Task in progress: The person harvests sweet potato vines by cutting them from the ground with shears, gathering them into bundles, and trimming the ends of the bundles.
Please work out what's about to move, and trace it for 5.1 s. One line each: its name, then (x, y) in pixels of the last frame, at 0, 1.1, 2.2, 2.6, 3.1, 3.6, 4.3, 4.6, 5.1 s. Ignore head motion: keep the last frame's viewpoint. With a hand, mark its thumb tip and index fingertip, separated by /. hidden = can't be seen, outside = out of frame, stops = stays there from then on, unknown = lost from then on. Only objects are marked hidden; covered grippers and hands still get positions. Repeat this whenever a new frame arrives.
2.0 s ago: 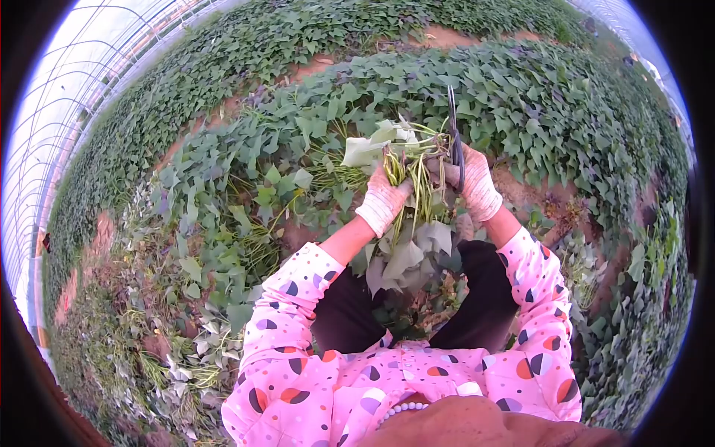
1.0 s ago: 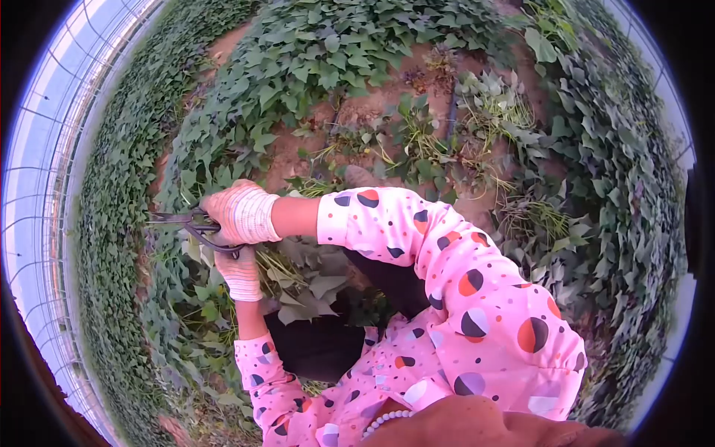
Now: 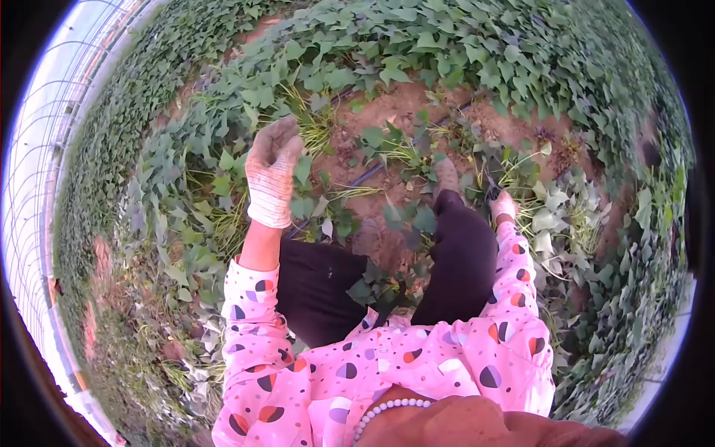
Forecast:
black metal shears: (490, 186) (355, 128) (333, 115) (344, 120) (344, 120) (332, 122) (342, 129) (347, 130) (339, 128)
bundle of sweet potato vines: hidden (287, 140) (292, 147) (288, 137) (282, 133) (295, 141) (303, 156) stops
left hand: (297, 141)/(291, 121) (311, 142)/(310, 139) (317, 133)/(320, 122) (319, 105)/(322, 103) (242, 100)/(239, 98) (295, 114)/(300, 105) (303, 130)/(305, 127) (299, 131)/(301, 124) (304, 137)/(303, 131)
right hand: (492, 199)/(502, 195) (357, 130)/(364, 138) (335, 112)/(344, 112) (347, 119)/(352, 117) (348, 124)/(350, 122) (336, 120)/(343, 117) (332, 127)/(341, 136) (341, 128)/(349, 142) (331, 124)/(340, 136)

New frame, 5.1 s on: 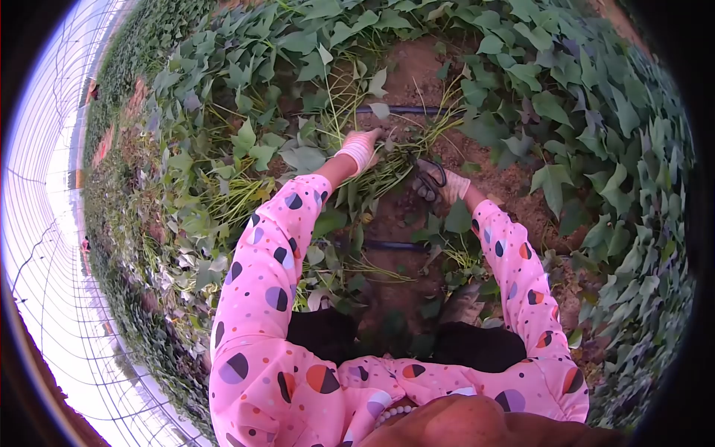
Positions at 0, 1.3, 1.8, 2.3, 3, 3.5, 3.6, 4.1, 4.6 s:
black metal shears: (425, 174) (436, 181) (427, 179) (426, 174) (418, 168) (433, 181) (446, 184) (469, 211) (431, 203)
bundle of sweet potato vines: (363, 162) (261, 149) (348, 170) (342, 165) (346, 167) (343, 166) (340, 171) (338, 237) (243, 247)
left hand: (374, 152)/(379, 138) (199, 130)/(195, 124) (376, 164)/(378, 142) (389, 177)/(386, 161) (392, 176)/(382, 155) (387, 177)/(380, 160) (383, 184)/(378, 167) (324, 238)/(319, 220) (164, 245)/(179, 228)
right hand: (419, 161)/(418, 187) (425, 172)/(425, 196) (420, 166)/(418, 193) (415, 166)/(421, 191) (406, 163)/(419, 180) (422, 178)/(432, 183) (439, 188)/(444, 193) (450, 222)/(450, 221) (421, 196)/(420, 212)

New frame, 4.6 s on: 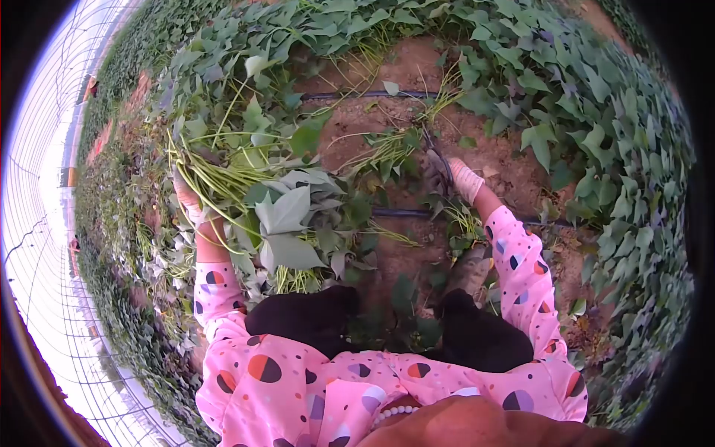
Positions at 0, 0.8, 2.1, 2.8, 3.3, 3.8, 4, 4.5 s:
black metal shears: (437, 159) (427, 155) (535, 224) hidden (383, 303) (281, 239) (254, 257) hidden
bundle of sweet potato vines: (257, 196) (367, 192) (279, 217) (322, 414) (343, 326) (306, 306) (296, 277) outside
left hand: (187, 164)/(206, 151) (382, 148)/(383, 147) (235, 181)/(253, 153) (223, 402)/(269, 343) (280, 196)/(325, 174) (231, 180)/(287, 129) (190, 132)/(232, 105) (217, 159)/(184, 139)
right hand: (428, 150)/(426, 170) (419, 142)/(416, 165) (522, 217)/(513, 224) outside/(429, 420) (299, 340)/(362, 261) (284, 294)/(323, 251) (251, 305)/(295, 252) unknown

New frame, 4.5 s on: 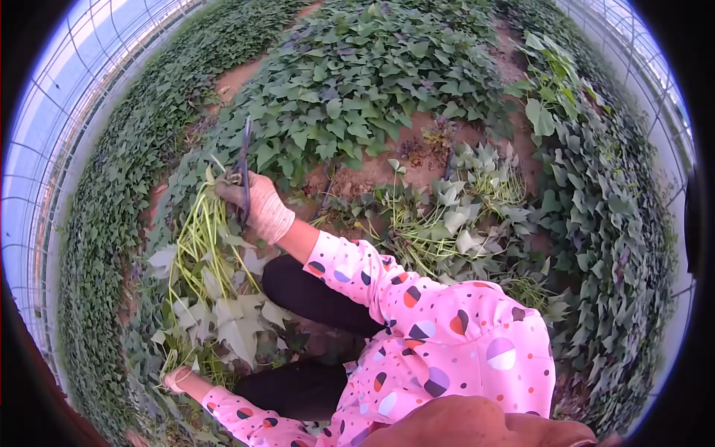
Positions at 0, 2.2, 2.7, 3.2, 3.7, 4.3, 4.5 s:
black metal shears: (244, 173) (198, 308) (180, 271) (176, 283) (178, 287) (201, 202) (192, 222)
bundle of sweet potato vines: (212, 274) (246, 326) (236, 317) (240, 315) (243, 322) (234, 247) (232, 266)
left hand: (186, 368)/(167, 377) (199, 305)/(194, 297) (189, 313)/(180, 301) (224, 304)/(215, 296) (222, 307)/(221, 301) outside outside
right hand: (219, 189)/(224, 185) (214, 326)/(212, 307) (191, 284)/(196, 276) (191, 299)/(196, 291) (193, 314)/(197, 288) (193, 226)/(196, 192) (194, 249)/(191, 215)

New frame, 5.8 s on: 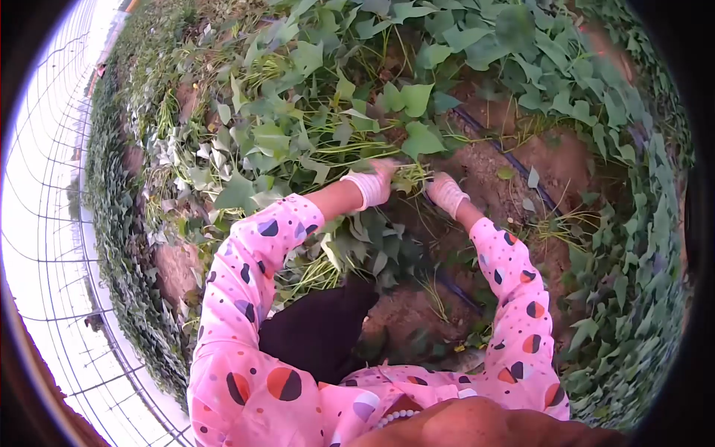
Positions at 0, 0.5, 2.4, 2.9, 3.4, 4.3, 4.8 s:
black metal shears: (426, 190) (441, 122) (390, 185) (375, 189) (378, 195) hidden hidden
bundle of sweet potato vines: (380, 218) (313, 174) (223, 144) (275, 159) (323, 172) stops
bundle of sweet potato vines: hidden hidden hidden hidden (306, 209) (275, 183) (278, 146)
left hand: (375, 184)/(381, 174) (300, 178)/(300, 150) (150, 165)/(145, 165) (288, 180)/(290, 170) (339, 204)/(339, 193) (270, 158)/(271, 153) (335, 126)/(325, 122)
right hand: (419, 184)/(422, 183) (436, 115)/(428, 116) (384, 182)/(382, 196) (365, 178)/(367, 202) (371, 196)/(377, 193) (367, 195)/(370, 197) (368, 198)/(372, 201)

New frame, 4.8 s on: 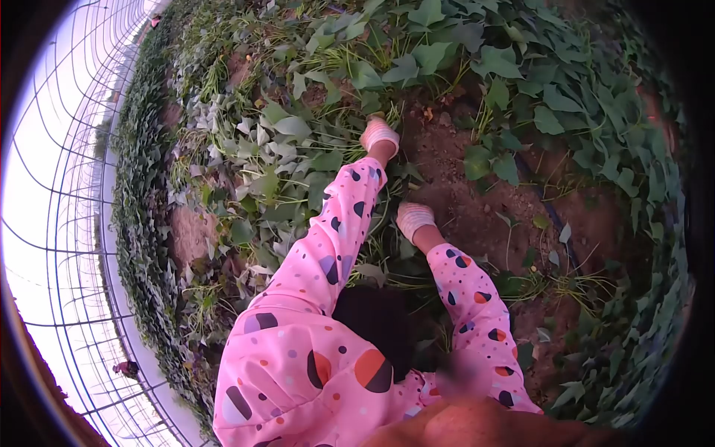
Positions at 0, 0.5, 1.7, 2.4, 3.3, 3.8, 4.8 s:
black metal shears: hidden (465, 176) hidden hidden hidden hidden (440, 143)
bundle of sweet potato vines: (365, 177) (365, 177) (365, 177) (365, 177) (365, 177) (365, 177) (334, 191)
bundle of sweet potato vines: (324, 140) (308, 137) (312, 154) (250, 187) (365, 417) (370, 430) hidden
left hand: (387, 134)/(377, 126) (363, 131)/(361, 131) (374, 143)/(366, 147) (288, 182)/(277, 172) (390, 390)/(386, 379) (397, 360)/(386, 356) (396, 155)/(388, 159)
right hand: (403, 214)/(406, 217) (466, 183)/(469, 186) (528, 170)/(531, 168) (486, 179)/(486, 173) (493, 213)/(486, 205) (497, 214)/(490, 205) (426, 138)/(433, 151)

